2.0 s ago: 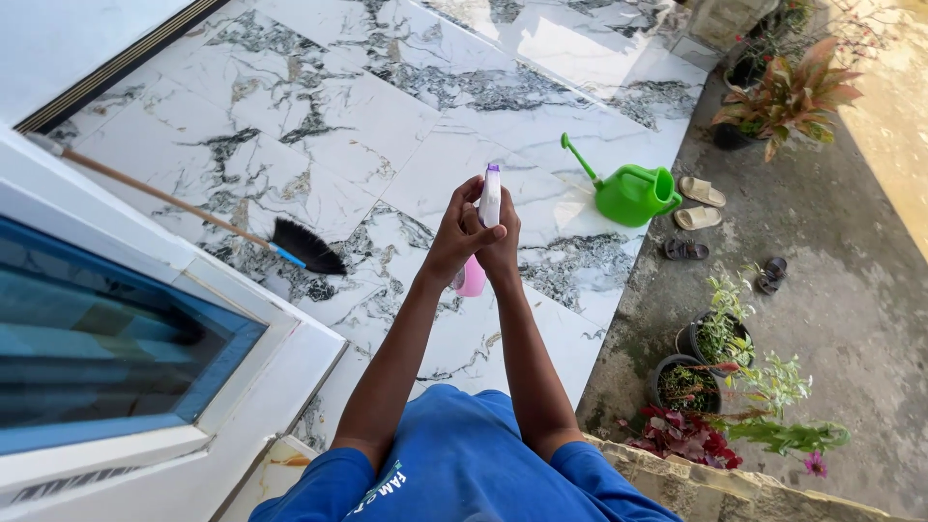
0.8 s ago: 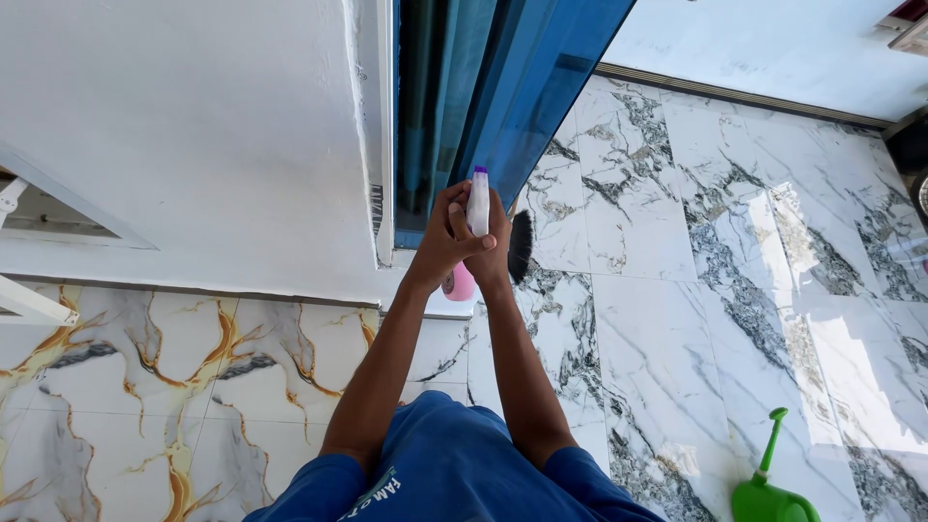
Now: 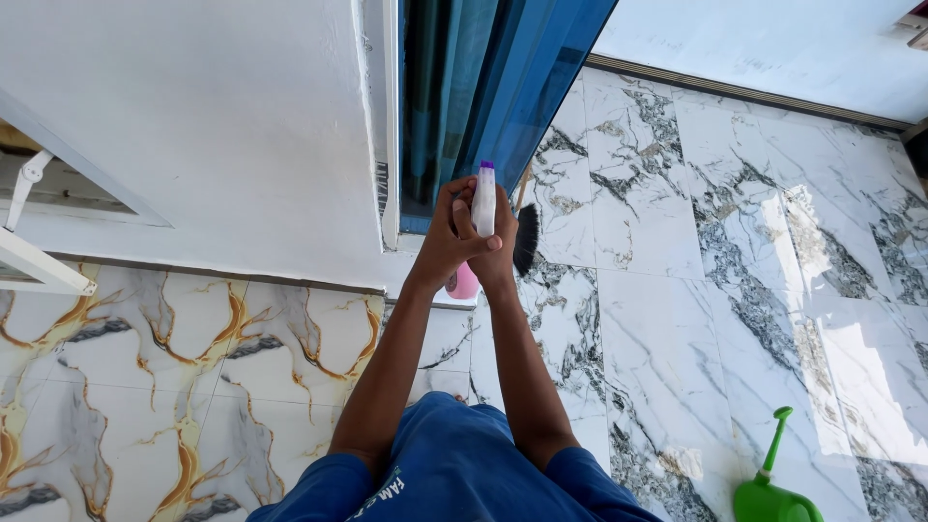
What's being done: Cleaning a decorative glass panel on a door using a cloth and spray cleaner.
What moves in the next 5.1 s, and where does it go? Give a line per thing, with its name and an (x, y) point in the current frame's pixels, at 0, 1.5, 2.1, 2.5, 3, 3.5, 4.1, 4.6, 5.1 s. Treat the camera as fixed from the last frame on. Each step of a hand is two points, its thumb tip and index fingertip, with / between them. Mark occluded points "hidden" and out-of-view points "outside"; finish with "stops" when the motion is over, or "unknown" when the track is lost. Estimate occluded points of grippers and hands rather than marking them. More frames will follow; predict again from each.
pink spray bottle with white and purple nozzle: (483, 219) (510, 181) (520, 155) (522, 151) (521, 150) (562, 202) (712, 346) (825, 312) (861, 284)
left hand: (498, 245)/(473, 180) (528, 218)/(497, 119) (540, 190)/(508, 94) (543, 185)/(511, 93) (541, 181)/(503, 115) (573, 230)/(567, 155) (710, 369)/(736, 321) (834, 332)/(842, 284) (874, 302)/(871, 259)
right hand: (458, 200)/(467, 190) (483, 156)/(495, 141) (492, 123)/(505, 108) (495, 120)/(509, 102) (487, 117)/(500, 127) (545, 170)/(565, 161) (711, 320)/(727, 324) (819, 288)/(831, 291) (857, 263)/(872, 264)

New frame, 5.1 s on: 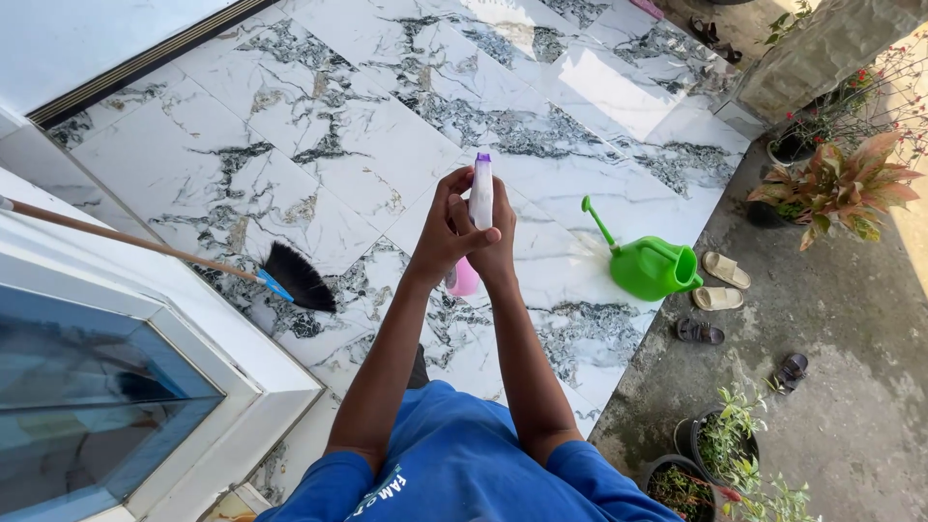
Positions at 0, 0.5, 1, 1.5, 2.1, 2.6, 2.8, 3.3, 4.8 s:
pink spray bottle with white and purple nozzle: (480, 212) (458, 63) outside outside outside outside outside outside (182, 72)
left hand: (496, 237)/(469, 170) (470, 74)/(449, 31) outside outside outside outside outside outside (191, 34)/(161, 94)
right hand: (457, 196)/(471, 178) (436, 46)/(450, 39) outside outside outside outside outside outside (185, 91)/(166, 100)

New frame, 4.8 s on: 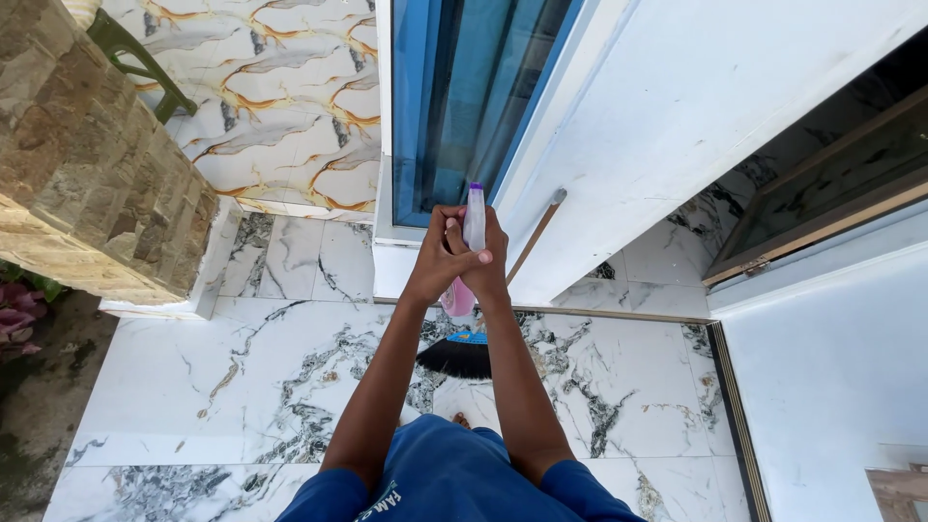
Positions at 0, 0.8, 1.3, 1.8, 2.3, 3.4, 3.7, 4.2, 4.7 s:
pink spray bottle with white and purple nozzle: (474, 236) (502, 163) (496, 178) (484, 220) (548, 261) outside outside outside outside
left hand: (489, 258)/(468, 212) (524, 198)/(489, 111) (520, 209)/(476, 118) (499, 245)/(473, 176) (559, 284)/(551, 221) outside outside outside outside
right hand: (450, 219)/(462, 212) (466, 146)/(494, 116) (461, 160)/(487, 131) (456, 205)/(474, 187) (530, 241)/(545, 231) outside outside outside outside

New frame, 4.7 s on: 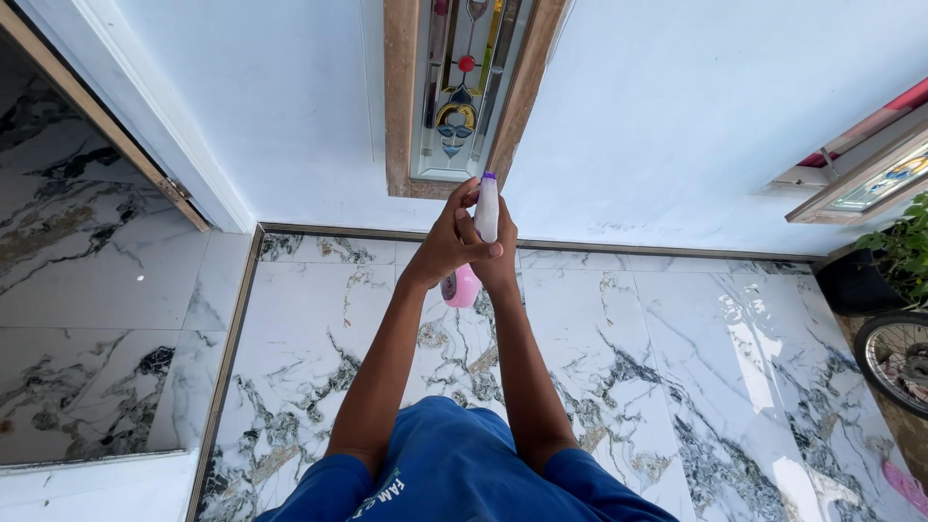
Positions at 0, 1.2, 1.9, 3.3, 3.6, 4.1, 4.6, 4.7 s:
pink spray bottle with white and purple nozzle: (486, 226) (492, 139) (505, 87) (560, 205) (673, 278) (857, 413) outside outside
left hand: (497, 254)/(473, 180) (509, 155)/(482, 105) (524, 105)/(492, 60) (569, 218)/(566, 178) (679, 292)/(693, 257) (866, 431)/(884, 396) outside outside
right hand: (461, 208)/(467, 202) (469, 123)/(478, 115) (480, 66)/(486, 69) (549, 188)/(557, 182) (668, 259)/(679, 260) (856, 389)/(874, 395) outside outside

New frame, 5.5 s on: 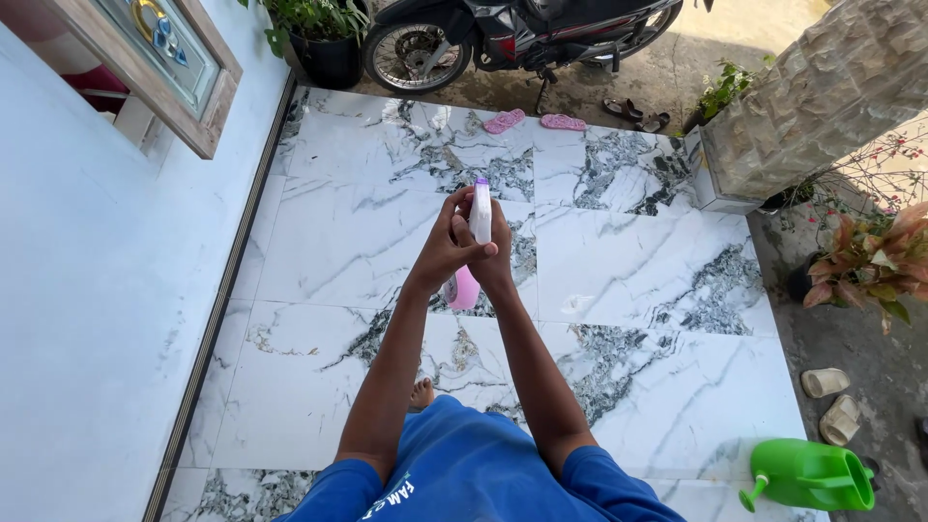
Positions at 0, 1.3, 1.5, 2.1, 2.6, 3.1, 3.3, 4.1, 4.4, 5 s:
pink spray bottle with white and purple nozzle: (480, 229) (497, 6) outside outside outside outside outside outside outside outside
left hand: (495, 253)/(473, 189) (508, 6)/outside outside outside outside outside outside outside outside outside
right hand: (459, 215)/(466, 201) outside outside outside outside outside outside outside outside outside

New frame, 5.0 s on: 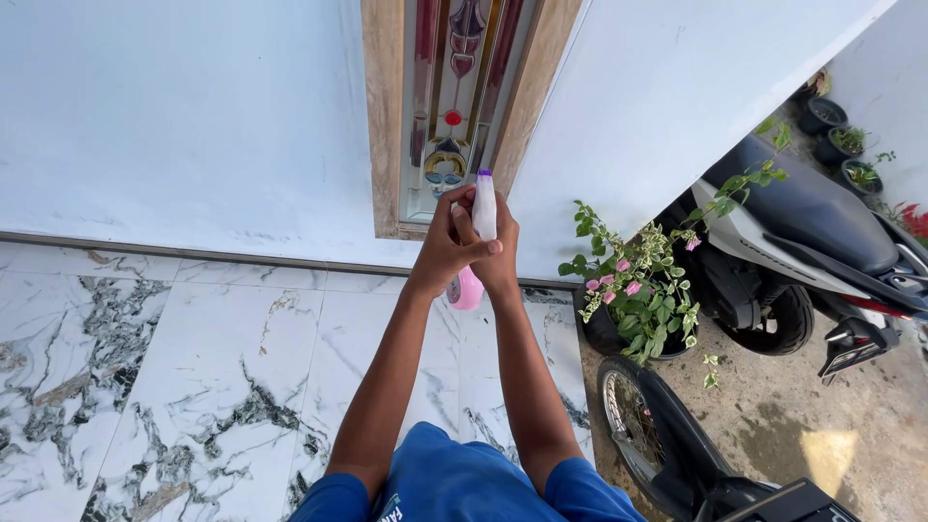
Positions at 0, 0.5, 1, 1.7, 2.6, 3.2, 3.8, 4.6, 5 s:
pink spray bottle with white and purple nozzle: (483, 225) (497, 166) (511, 175) (494, 251) outside outside outside hidden hidden
left hand: (495, 249)/(472, 187) (509, 196)/(487, 120) (525, 206)/(499, 135) (511, 268)/(477, 219) outside outside outside unknown
right hand: (461, 207)/(467, 199) (470, 143)/(478, 142) (483, 152)/(492, 151) (469, 239)/(473, 233) outside outside outside unknown

